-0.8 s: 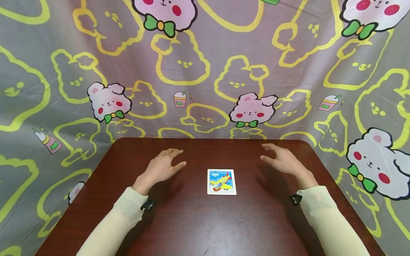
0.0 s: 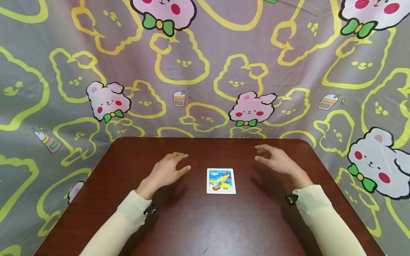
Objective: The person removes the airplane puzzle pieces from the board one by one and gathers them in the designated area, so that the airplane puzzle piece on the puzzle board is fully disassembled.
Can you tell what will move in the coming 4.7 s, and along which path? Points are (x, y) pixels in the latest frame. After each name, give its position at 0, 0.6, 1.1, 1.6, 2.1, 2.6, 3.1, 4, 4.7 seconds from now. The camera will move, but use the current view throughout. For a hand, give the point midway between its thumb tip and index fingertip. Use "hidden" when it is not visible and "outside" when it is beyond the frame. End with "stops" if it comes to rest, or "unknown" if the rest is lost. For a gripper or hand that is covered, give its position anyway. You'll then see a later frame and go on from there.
left hand: (189, 161) (194, 169) (201, 177) (205, 181) (207, 184) (209, 188) (211, 191) (212, 194) (214, 194)
right hand: (255, 153) (250, 155) (246, 158) (241, 159) (239, 160) (236, 161) (232, 161) (226, 164) (222, 167)

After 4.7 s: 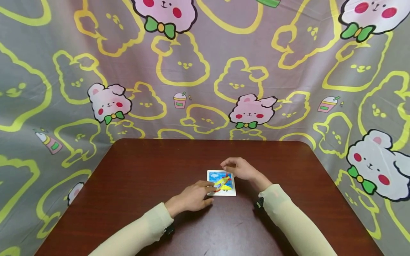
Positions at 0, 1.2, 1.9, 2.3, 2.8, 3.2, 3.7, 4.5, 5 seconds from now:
right hand: (222, 168) (216, 172) (215, 172) stops

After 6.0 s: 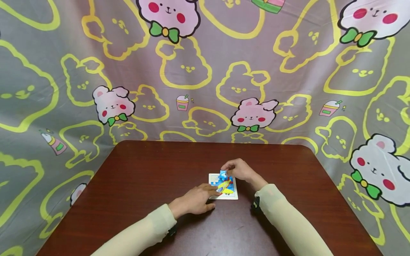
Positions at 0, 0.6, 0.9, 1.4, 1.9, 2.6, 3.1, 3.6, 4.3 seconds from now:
blue puzzle piece with white cloud: (224, 174) (233, 173) (237, 174) (241, 174) (242, 175) (241, 176) (241, 176) hidden hidden
right hand: (224, 173) (234, 171) (238, 171) (242, 172) (243, 172) (240, 171) (232, 171) (227, 174) (223, 176)

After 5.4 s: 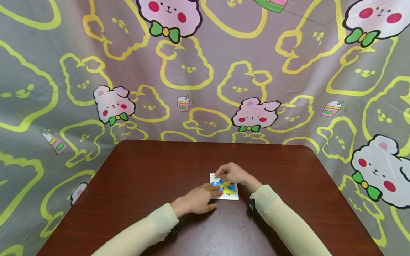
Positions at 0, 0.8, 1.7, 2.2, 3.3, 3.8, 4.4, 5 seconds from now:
blue sky puzzle piece: (223, 179) (223, 179) (223, 179) (223, 179) (222, 178) (223, 179) (225, 177) (236, 175)
right hand: (219, 178) (219, 178) (220, 175) (222, 177) (223, 177) (222, 178) (226, 175) (236, 173)

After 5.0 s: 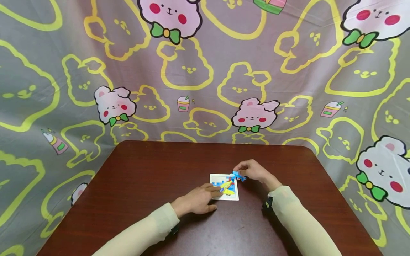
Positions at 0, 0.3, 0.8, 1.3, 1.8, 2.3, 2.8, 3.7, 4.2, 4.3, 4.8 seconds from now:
blue sky puzzle piece: (236, 174) (241, 174) (248, 174) (254, 175) (255, 175) (254, 177) (254, 177) hidden hidden hidden hidden
right hand: (236, 172) (242, 172) (249, 171) (254, 172) (255, 173) (254, 172) (246, 173) (233, 175) (229, 179) stops

